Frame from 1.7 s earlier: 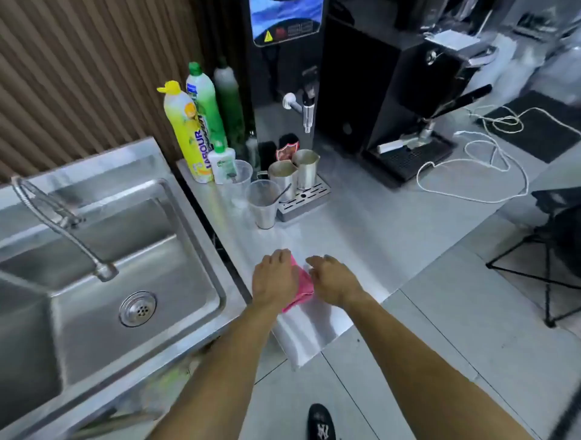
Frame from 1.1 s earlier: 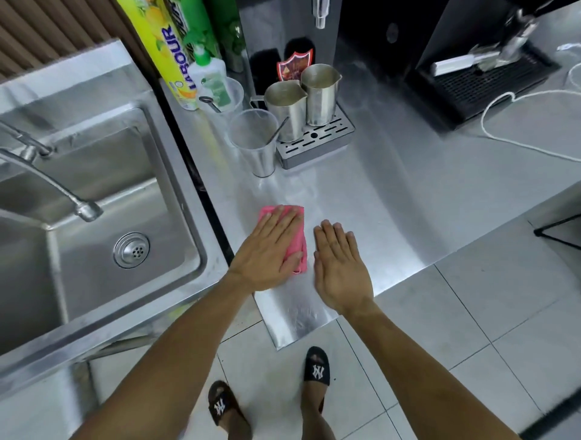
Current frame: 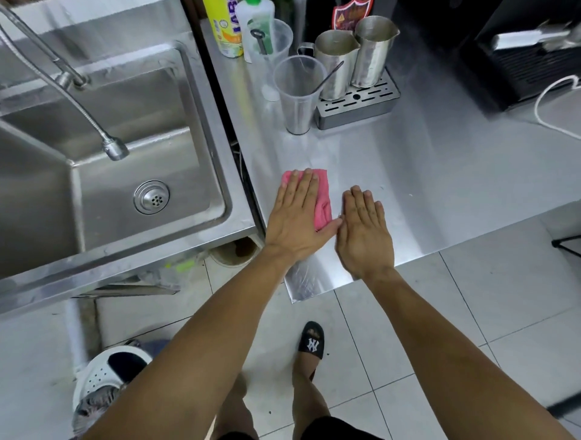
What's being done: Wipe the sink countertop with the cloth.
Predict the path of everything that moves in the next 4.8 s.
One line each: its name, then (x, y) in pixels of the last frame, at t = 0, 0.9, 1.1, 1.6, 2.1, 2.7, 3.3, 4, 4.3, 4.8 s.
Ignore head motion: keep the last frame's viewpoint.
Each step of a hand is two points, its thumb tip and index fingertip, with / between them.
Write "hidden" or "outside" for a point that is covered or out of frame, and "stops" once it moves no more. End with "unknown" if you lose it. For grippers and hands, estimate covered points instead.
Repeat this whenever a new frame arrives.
pink cloth: (307, 199) (212, 210) (210, 211) (154, 233) (98, 257) (82, 261) (60, 269) (38, 279) outside outside
left hand: (336, 216)/(311, 176) (222, 215)/(216, 190) (231, 215)/(216, 192) (169, 237)/(158, 214) (111, 262)/(105, 239) (102, 264)/(94, 241) (85, 265)/(77, 244) (57, 288)/(53, 261) (12, 289)/(2, 271) (0, 295)/outside
right hand: (345, 220)/(352, 195) (343, 222)/(354, 197) (289, 223)/(296, 196) (225, 240)/(226, 211) (174, 247)/(181, 221) (165, 243)/(175, 222) (144, 241)/(152, 221) (84, 275)/(83, 248) (52, 285)/(53, 262) (48, 288)/(41, 267)

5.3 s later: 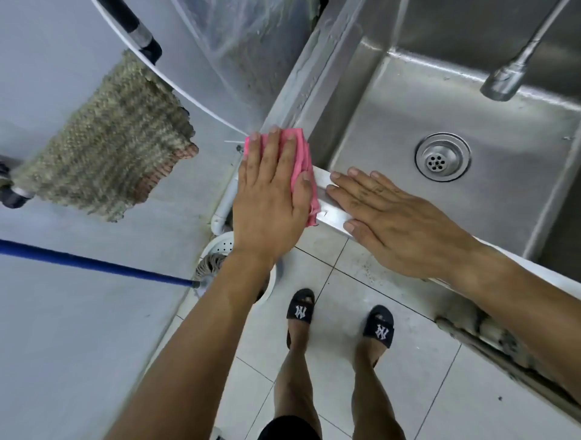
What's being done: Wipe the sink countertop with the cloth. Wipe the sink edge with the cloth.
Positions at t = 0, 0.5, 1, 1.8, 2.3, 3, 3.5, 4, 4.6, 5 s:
pink cloth: (283, 171) (291, 190) (345, 201) (281, 157) (295, 113) (306, 88) (308, 64) (310, 48) (338, 15) outside
left hand: (300, 173)/(285, 138) (311, 194)/(293, 159) (374, 216)/(360, 179) (287, 150)/(284, 113) (301, 105)/(312, 73) (313, 93)/(329, 62) (301, 124)/(294, 73) (295, 138)/(291, 93) (314, 114)/(305, 76) (324, 85)/(319, 51)
right hand: (350, 220)/(336, 181) (351, 222)/(338, 187) (391, 202)/(380, 175) (346, 215)/(336, 181) (320, 195)/(318, 160) (305, 200)/(300, 164) (350, 134)/(344, 105) (317, 44)/(311, 23) (332, 21)/outside (336, 5)/outside

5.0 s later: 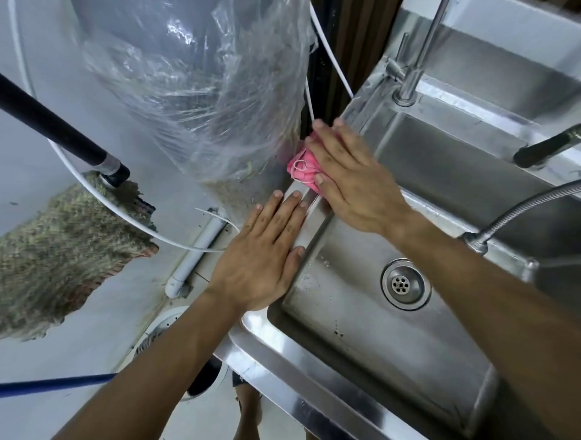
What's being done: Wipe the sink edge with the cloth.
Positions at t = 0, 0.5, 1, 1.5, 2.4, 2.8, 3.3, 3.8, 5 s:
pink cloth: (318, 161) (333, 149) (352, 124) (360, 112) (372, 102) (375, 85) (370, 107) (376, 94) (451, 24)
left hand: (298, 243)/(298, 203) (313, 222)/(313, 185) (332, 198)/(334, 162) (343, 183)/(346, 152) (348, 177)/(352, 142) (348, 176)/(352, 141) (344, 177)/(346, 141) (341, 181)/(346, 144) (388, 122)/(390, 90)
right hand: (318, 172)/(312, 135) (330, 168)/(327, 130) (347, 138)/(352, 107) (356, 133)/(350, 103) (359, 114)/(362, 83) (356, 92)/(363, 66) (362, 121)/(368, 89) (373, 109)/(373, 90) (463, 72)/(441, 31)

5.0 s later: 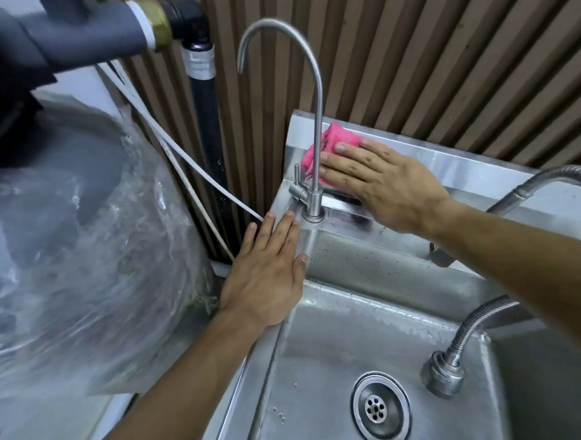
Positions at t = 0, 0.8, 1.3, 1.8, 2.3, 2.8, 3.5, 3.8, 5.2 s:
pink cloth: (333, 156) (306, 134) (303, 153) (337, 142) (468, 159) (456, 158) (436, 154) (435, 156) outside
left hand: (303, 252)/(297, 215) (304, 244)/(299, 211) (303, 241)/(298, 208) (300, 243)/(298, 207) (302, 244)/(296, 215) (309, 236)/(299, 208) (311, 243)/(299, 211) (312, 246)/(302, 215) (383, 235)/(379, 198)
right hand: (358, 192)/(327, 162) (309, 161)/(293, 122) (320, 185)/(292, 161) (343, 172)/(327, 134) (438, 159)/(483, 147) (419, 152)/(460, 143) (410, 157)/(432, 137) (411, 158)/(431, 137) outside

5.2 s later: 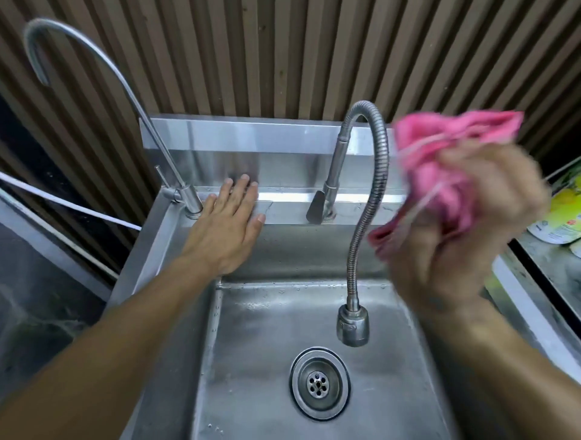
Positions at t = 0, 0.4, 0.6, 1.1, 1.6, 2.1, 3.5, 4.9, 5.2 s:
pink cloth: (445, 172) (351, 149) (380, 153) (419, 155) (437, 150) (472, 147) (461, 139) (218, 197) (217, 198)
left hand: (260, 211)/(253, 180) (293, 165)/(290, 124) (297, 157)/(298, 119) (301, 154)/(298, 116) (312, 155)/(303, 114) (311, 166)/(315, 117) (310, 159)/(315, 118) (189, 246)/(185, 223) (189, 245)/(183, 219)
right hand: (440, 185)/(446, 157) (334, 172)/(344, 129) (365, 162)/(382, 124) (412, 146)/(423, 125) (436, 138)/(450, 123) (477, 135)/(482, 129) (462, 134)/(474, 122) (207, 219)/(216, 178) (211, 219)/(211, 186)

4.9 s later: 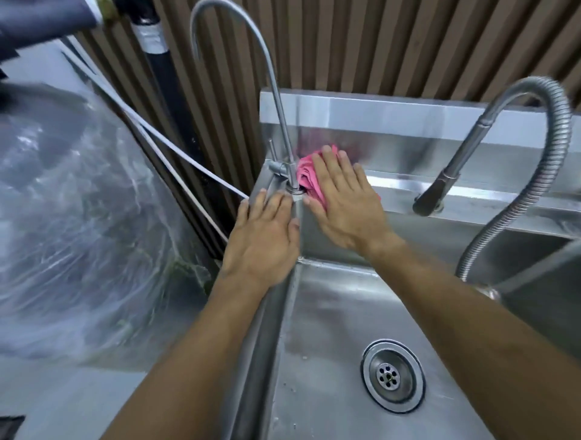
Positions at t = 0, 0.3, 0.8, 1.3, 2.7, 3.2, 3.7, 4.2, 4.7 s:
pink cloth: (321, 174) (320, 175) (327, 182) (333, 178) (316, 172) (315, 165) (311, 161) (300, 163) (281, 162)
left hand: (293, 218)/(287, 196) (293, 218)/(285, 192) (292, 220)/(284, 190) (295, 218)/(286, 189) (289, 216)/(276, 186) stops
right hand: (309, 195)/(321, 156) (313, 195)/(315, 163) (309, 198)/(311, 164) (345, 166)/(354, 145) (324, 179)/(311, 161) (316, 162)/(307, 150) (327, 189)/(314, 154) (321, 189)/(303, 154) (303, 181)/(272, 151)

